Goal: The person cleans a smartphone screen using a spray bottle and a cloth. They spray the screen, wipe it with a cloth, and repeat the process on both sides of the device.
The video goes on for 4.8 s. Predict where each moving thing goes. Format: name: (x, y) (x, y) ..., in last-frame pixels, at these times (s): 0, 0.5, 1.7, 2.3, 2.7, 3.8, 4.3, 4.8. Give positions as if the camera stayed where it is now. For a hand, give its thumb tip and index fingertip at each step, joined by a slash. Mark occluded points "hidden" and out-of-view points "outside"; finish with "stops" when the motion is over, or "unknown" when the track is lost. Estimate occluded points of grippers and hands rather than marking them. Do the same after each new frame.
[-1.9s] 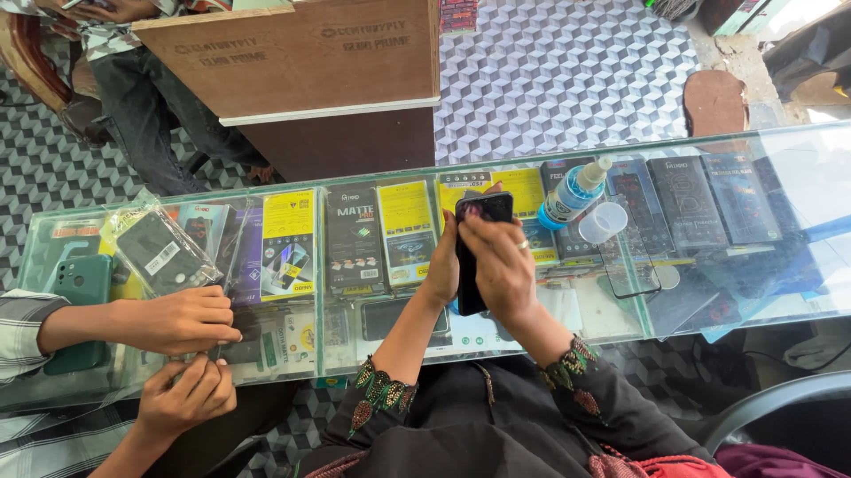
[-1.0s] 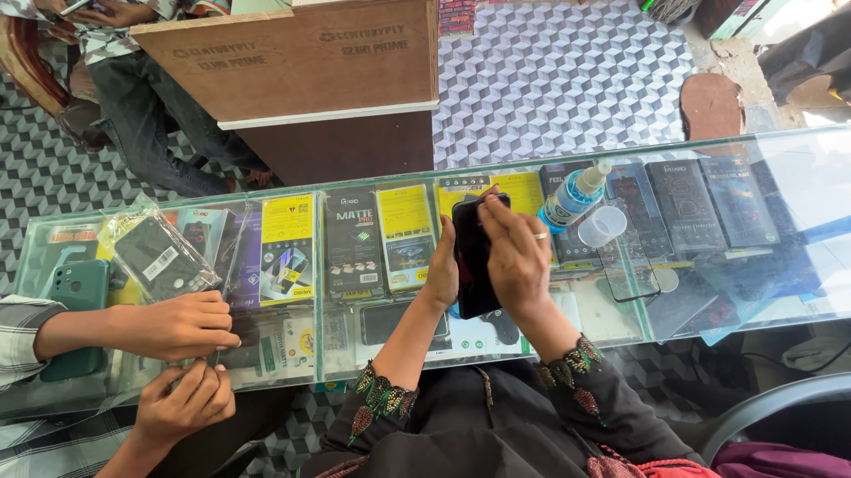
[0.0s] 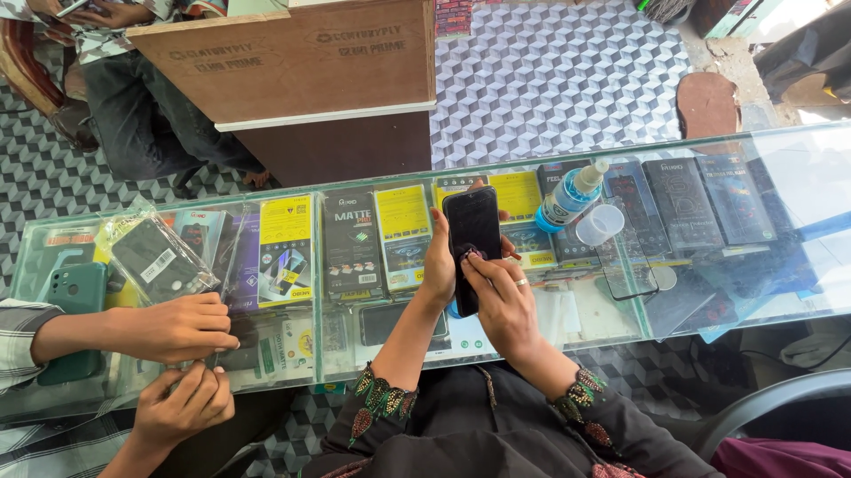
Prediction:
black smartphone: (475, 250) (476, 252) (477, 251) (469, 244) (486, 252) (485, 253) (460, 240) (468, 241)
small dark patterned cloth: (468, 252) hidden (490, 242) (509, 267) (539, 258) (535, 259) (491, 265) (472, 209)
left hand: (429, 210)/(480, 184) (440, 212)/(481, 192) (435, 212)/(482, 186) (417, 214)/(463, 181) (435, 218)/(464, 198) (427, 226)/(457, 191) (414, 190)/(463, 168) (430, 186)/(478, 171)
right hand: (483, 281)/(467, 258) (481, 239)/(466, 218) (504, 267)/(489, 243) (512, 266)/(508, 256) (538, 255)/(534, 248) (540, 256)/(535, 246) (496, 273)/(496, 259) (492, 223)/(472, 199)

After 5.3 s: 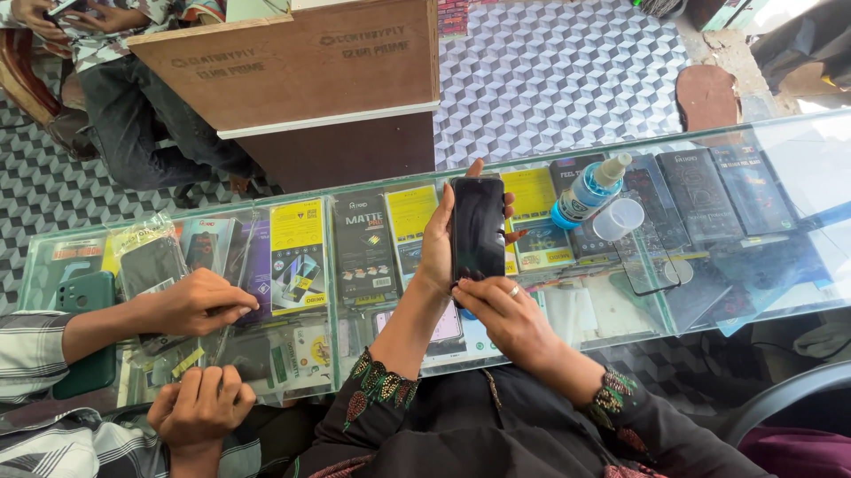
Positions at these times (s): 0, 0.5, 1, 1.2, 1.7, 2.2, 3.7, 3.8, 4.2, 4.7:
black smartphone: (477, 239) (482, 251) (484, 256) (483, 254) (478, 243) (481, 247) (481, 255) (483, 254) (466, 237) (467, 245)
small dark patterned cloth: (461, 283) hidden hidden hidden (465, 280) hidden hidden hidden (459, 276) (481, 276)
left hand: (442, 186)/(480, 162) (452, 192)/(490, 168) (463, 198)/(500, 176) (465, 201)/(499, 177) (440, 193)/(483, 172) (444, 193)/(496, 178) (430, 241)/(455, 228) (268, 350)/(255, 337) (216, 360)/(212, 370) (212, 356)/(208, 361)
right hand: (482, 310)/(457, 288) (476, 232)/(458, 220) (486, 216)/(468, 208) (484, 206)/(470, 193) (479, 312)/(456, 293) (498, 234)/(487, 210) (480, 219)/(468, 199) (473, 228)/(460, 206) (466, 318)/(446, 288) (514, 298)/(486, 280)

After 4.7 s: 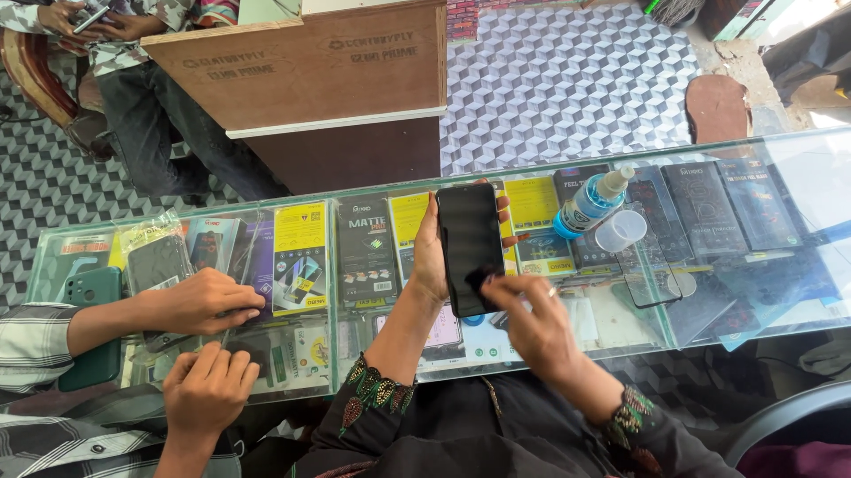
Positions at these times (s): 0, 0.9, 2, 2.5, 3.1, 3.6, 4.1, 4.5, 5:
black smartphone: (472, 250) (484, 257) (449, 232) (439, 225) (441, 225) (443, 225) (442, 224) (446, 228) (485, 255)
small dark patterned cloth: (484, 280) hidden (491, 269) (523, 272) (465, 279) (515, 244) (541, 244) (519, 256) (521, 258)
right hand: (516, 303)/(489, 285) (504, 219)/(492, 188) (513, 301)/(492, 263) (530, 273)/(529, 261) (482, 307)/(466, 278) (531, 265)/(520, 246) (547, 260)/(539, 244) (521, 260)/(516, 244) (530, 229)/(536, 221)

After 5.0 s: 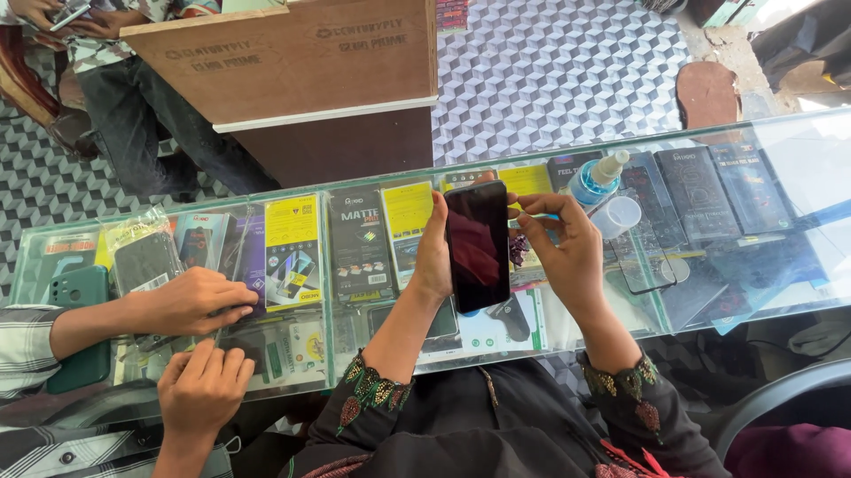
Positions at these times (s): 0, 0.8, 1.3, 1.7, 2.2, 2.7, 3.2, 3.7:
right hand: (523, 219)/(529, 211) (520, 207)/(511, 197) (513, 204)/(507, 195) (506, 201)/(506, 195) (501, 203)/(510, 196) (493, 205)/(493, 188) (457, 202)/(498, 164) (519, 180)/(515, 172)

